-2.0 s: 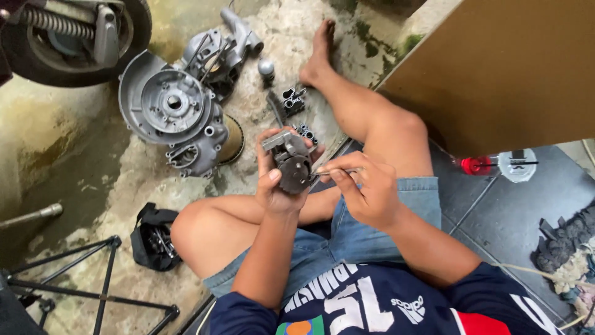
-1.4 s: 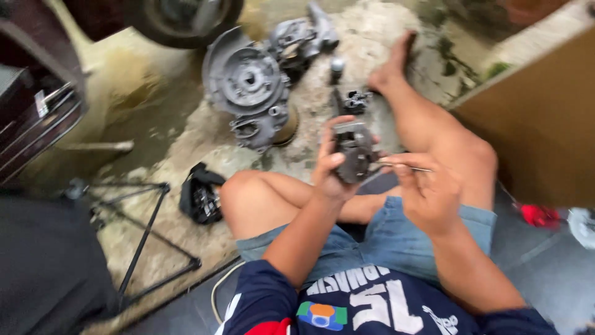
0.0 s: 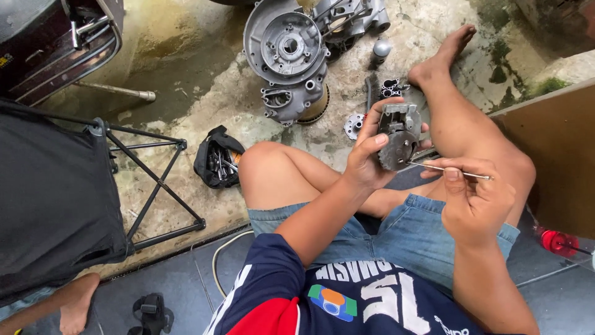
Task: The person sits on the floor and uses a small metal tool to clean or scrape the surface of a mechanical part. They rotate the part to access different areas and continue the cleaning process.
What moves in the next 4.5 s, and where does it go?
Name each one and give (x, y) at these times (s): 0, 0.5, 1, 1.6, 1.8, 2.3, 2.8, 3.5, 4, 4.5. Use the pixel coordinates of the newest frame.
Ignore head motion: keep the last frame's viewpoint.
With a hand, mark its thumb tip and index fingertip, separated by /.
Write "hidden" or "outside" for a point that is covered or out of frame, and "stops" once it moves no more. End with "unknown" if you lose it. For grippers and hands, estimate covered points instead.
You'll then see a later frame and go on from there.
right hand: (452, 163)/(443, 164) (446, 164)/(438, 163) (447, 163)/(439, 161) (444, 165)/(436, 163) (444, 165)/(436, 162) (439, 158)/(431, 159) (441, 157)/(432, 159) (440, 159)/(433, 160) (449, 163)/(442, 162) (447, 167)/(444, 164)

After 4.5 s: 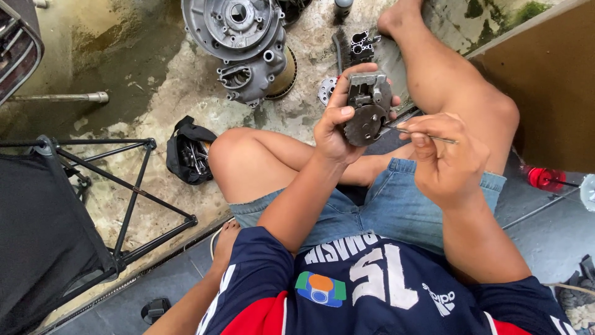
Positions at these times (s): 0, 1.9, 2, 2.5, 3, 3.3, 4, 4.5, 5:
gray metal gear selector with notched disc: (367, 109) (346, 96) (347, 96) (348, 96) (353, 101) (355, 108) (357, 113) stops
thin metal pick tool: (421, 134) hidden hidden (587, 38) (496, 106) (442, 146) (440, 147) (439, 148) (428, 146)
left hand: (352, 112)/(373, 68) (329, 95)/(346, 57) (330, 94)/(346, 58) (330, 95)/(347, 57) (335, 97)/(355, 60) (337, 101)/(359, 64) (338, 110)/(358, 66) (342, 106)/(361, 74) (340, 106)/(360, 73)
right hand: (421, 131)/(418, 128) outside outside (580, 64)/(583, 46) (506, 118)/(496, 96) (453, 154)/(442, 141) (451, 154)/(440, 141) (451, 157)/(442, 144) (437, 152)/(429, 142)

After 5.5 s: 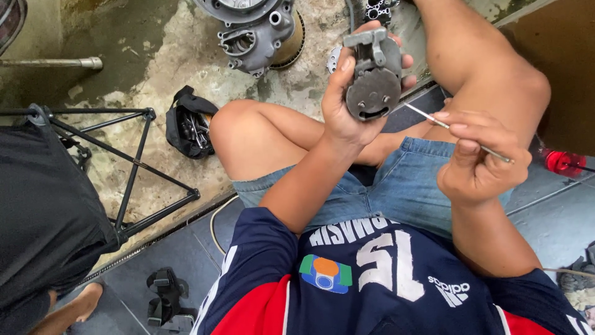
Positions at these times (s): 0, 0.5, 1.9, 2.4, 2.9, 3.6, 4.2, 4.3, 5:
gray metal gear selector with notched disc: (373, 76) (377, 77) (381, 79) (384, 83) (379, 82) (380, 82) (381, 85) (381, 85) (377, 81)
thin metal pick tool: (457, 132) (440, 147) (422, 143) (428, 139) (416, 142) (429, 142) (430, 141) (426, 149) (427, 141)
left hand: (351, 61)/(375, 28) (363, 76)/(381, 28) (369, 76)/(381, 32) (376, 84)/(384, 40) (365, 78)/(378, 35) (375, 82)/(379, 38) (365, 82)/(380, 37) (365, 81)/(382, 37) (357, 77)/(372, 33)
right hand: (469, 138)/(456, 126) (449, 153)/(440, 143) (416, 144)/(405, 137) (429, 139)/(416, 132) (416, 142)/(404, 137) (426, 140)/(413, 133) (432, 140)/(419, 133) (420, 146)/(410, 141) (423, 141)/(413, 134)

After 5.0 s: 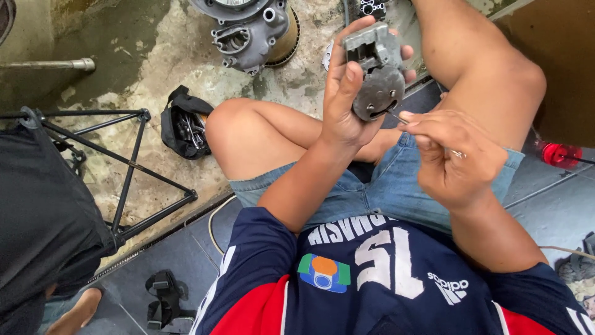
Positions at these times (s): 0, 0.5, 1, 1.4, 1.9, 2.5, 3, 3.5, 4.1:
gray metal gear selector with notched disc: (375, 73) (370, 77) (365, 77) (366, 79) (367, 81) (365, 82) (363, 83) (363, 67) (357, 65)
thin metal pick tool: (426, 134) (420, 138) (428, 144) (428, 142) (430, 145) (426, 139) (464, 129) (386, 131) (413, 121)
left hand: (354, 69)/(369, 23) (353, 67)/(358, 26) (338, 60)/(353, 25) (340, 63)/(355, 29) (341, 68)/(354, 32) (342, 70)/(353, 35) (339, 69)/(352, 34) (335, 47)/(342, 25) (329, 46)/(339, 27)
right hand: (422, 133)/(412, 127) (405, 128)/(403, 122) (410, 129)/(405, 126) (413, 128)/(408, 125) (411, 128)/(407, 127) (407, 128)/(403, 126) (454, 124)/(450, 122) (385, 135)/(381, 126) (414, 125)/(411, 116)

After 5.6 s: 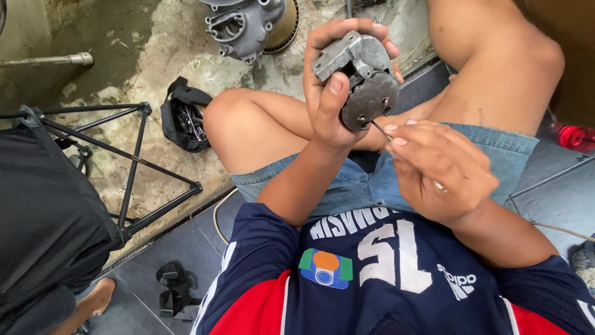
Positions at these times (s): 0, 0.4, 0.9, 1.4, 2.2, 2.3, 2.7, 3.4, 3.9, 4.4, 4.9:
gray metal gear selector with notched disc: (361, 80) (360, 73) (363, 72) (355, 67) (374, 53) (375, 52) (367, 63) (378, 79) (378, 79) (367, 71) (373, 67)
thin metal pick tool: (407, 155) (390, 154) (398, 150) (417, 159) (390, 122) (390, 122) (431, 143) (430, 143) (429, 144) (417, 137) (405, 142)
left hand: (340, 79)/(354, 33) (341, 65)/(350, 28) (348, 64)/(354, 28) (337, 54)/(346, 20) (370, 30)/(365, 13) (371, 30)/(365, 15) (347, 46)/(363, 18) (362, 76)/(381, 36) (361, 75)/(378, 36) (350, 63)/(363, 27) (362, 55)/(372, 24)
right hand: (396, 152)/(398, 144) (389, 142)/(378, 142) (389, 142)/(386, 136) (406, 149)/(406, 144) (387, 124)/(390, 125) (388, 124)/(392, 124) (415, 133)/(435, 140) (404, 129)/(423, 137) (402, 126)/(420, 137) (396, 126)/(401, 126) (387, 123)/(391, 122)

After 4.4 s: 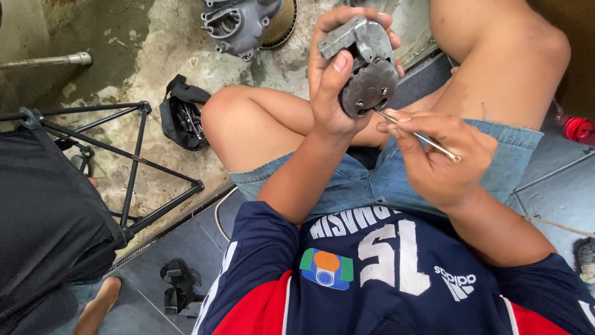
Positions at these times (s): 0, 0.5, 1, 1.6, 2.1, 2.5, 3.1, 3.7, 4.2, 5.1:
gray metal gear selector with notched disc: (363, 67) (369, 62) (366, 61) (376, 64) (367, 57) (369, 58) (371, 54) (366, 56) (370, 63) (377, 54)
thin metal pick tool: (416, 134) (404, 139) (402, 134) (416, 125) (415, 117) (390, 105) (380, 100) (410, 122) (406, 145) (412, 107)
left hand: (345, 59)/(358, 20) (358, 50)/(367, 17) (352, 53)/(357, 17) (371, 57)/(373, 22) (363, 52)/(362, 14) (379, 56)/(375, 16) (379, 49)/(377, 5) (355, 40)/(364, 5) (357, 48)/(375, 6) (399, 43)/(388, 10)
right hand: (395, 122)/(400, 122) (385, 120)/(389, 118) (379, 113)/(384, 111) (382, 102)/(392, 115) (409, 106)/(405, 112) (398, 103)/(405, 110) (389, 98)/(408, 117) (389, 105)/(393, 109) (386, 126)/(379, 126) (394, 102)/(399, 97)

